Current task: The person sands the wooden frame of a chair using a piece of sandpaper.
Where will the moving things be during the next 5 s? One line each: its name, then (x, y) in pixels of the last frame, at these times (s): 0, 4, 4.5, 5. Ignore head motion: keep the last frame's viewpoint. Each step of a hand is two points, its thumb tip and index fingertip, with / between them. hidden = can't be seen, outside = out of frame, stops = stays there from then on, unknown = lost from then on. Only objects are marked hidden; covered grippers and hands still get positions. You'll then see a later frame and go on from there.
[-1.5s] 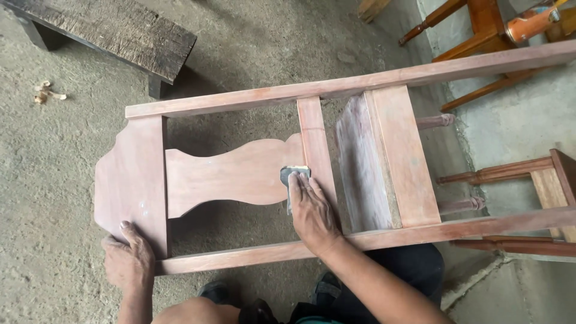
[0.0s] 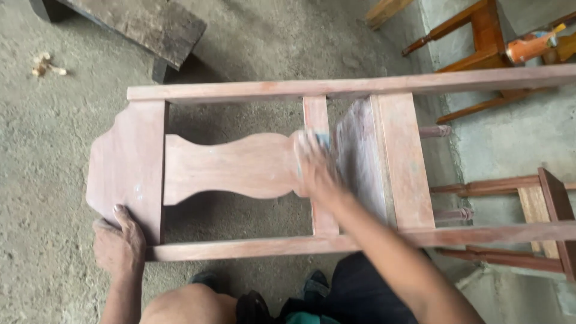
unfinished pinkish wooden chair: (320, 167) (306, 163) (305, 162) (309, 167)
blue-gray sandpaper: (315, 144) (288, 135) (299, 203) (321, 171)
left hand: (120, 208)/(115, 229) (305, 156)/(299, 133) (308, 219)/(304, 187) (338, 172)/(325, 144)
right hand: (310, 160)/(298, 138) (504, 204)/(493, 205) (501, 210)/(492, 206) (490, 213)/(477, 211)

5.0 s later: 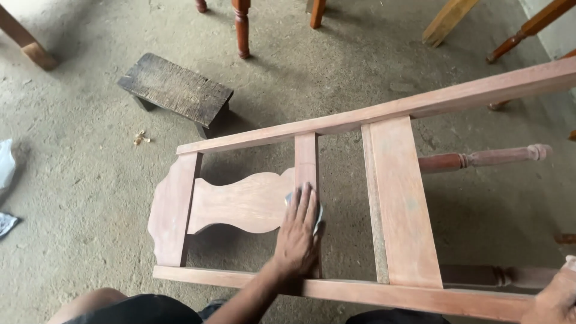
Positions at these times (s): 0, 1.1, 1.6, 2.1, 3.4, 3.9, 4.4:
unfinished pinkish wooden chair: (308, 205) (327, 208) (326, 213) (312, 211) (325, 213) (324, 212) (311, 202)
blue-gray sandpaper: (304, 209) (308, 176) (307, 194) (261, 167) (284, 121) (297, 119) (236, 132)
left hand: (322, 210)/(310, 181) (314, 188)/(323, 163) (311, 212)/(316, 186) (251, 172)/(257, 159) (157, 200)/(146, 206) (162, 198)/(146, 206) (156, 197)/(142, 204)
right hand: (561, 280)/(547, 274) (564, 272)/(561, 270) (556, 276)/(554, 274) (521, 261)/(529, 254) (277, 136)/(267, 137) (292, 133)/(283, 134) (236, 141)/(226, 145)

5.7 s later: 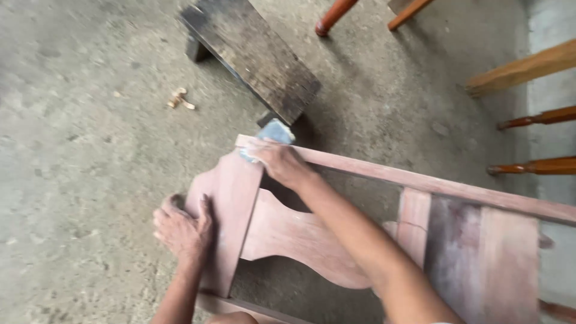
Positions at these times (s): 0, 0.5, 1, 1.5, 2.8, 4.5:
unfinished pinkish wooden chair: (407, 257) (409, 274) (407, 271) (409, 272) (406, 270) (391, 267)
blue-gray sandpaper: (270, 140) (321, 164) (318, 162) (323, 168) (382, 185) (499, 202)
left hand: (205, 198)/(174, 197) (202, 199)/(173, 199) (201, 198)/(171, 199) (202, 200)/(175, 201) (202, 197)/(175, 198) (276, 245)/(285, 248)
right hand: (267, 153)/(253, 152) (338, 178)/(337, 178) (328, 181)/(323, 182) (326, 187)/(323, 186) (379, 197)/(365, 193) (481, 205)/(464, 194)

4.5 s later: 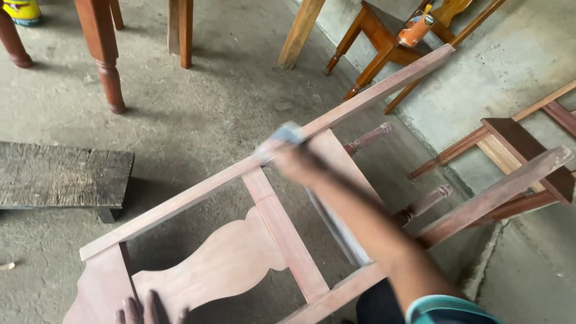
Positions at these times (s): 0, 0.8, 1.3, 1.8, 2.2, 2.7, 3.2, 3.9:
blue-gray sandpaper: (281, 141) (276, 143) (260, 166) (243, 170) (252, 165) (228, 179) (223, 180) (219, 144)
left hand: (183, 303)/(179, 302) outside/(132, 299) outside/(129, 298) outside/(133, 299) outside/(134, 299) outside/(136, 299) outside/(133, 295) outside/(141, 300)
right hand: (272, 152)/(261, 153) (268, 157)/(261, 155) (260, 182)/(246, 189) (249, 182)/(233, 193) (257, 174)/(243, 188) (233, 184)/(224, 196) (228, 195)/(218, 187) (228, 150)/(216, 149)

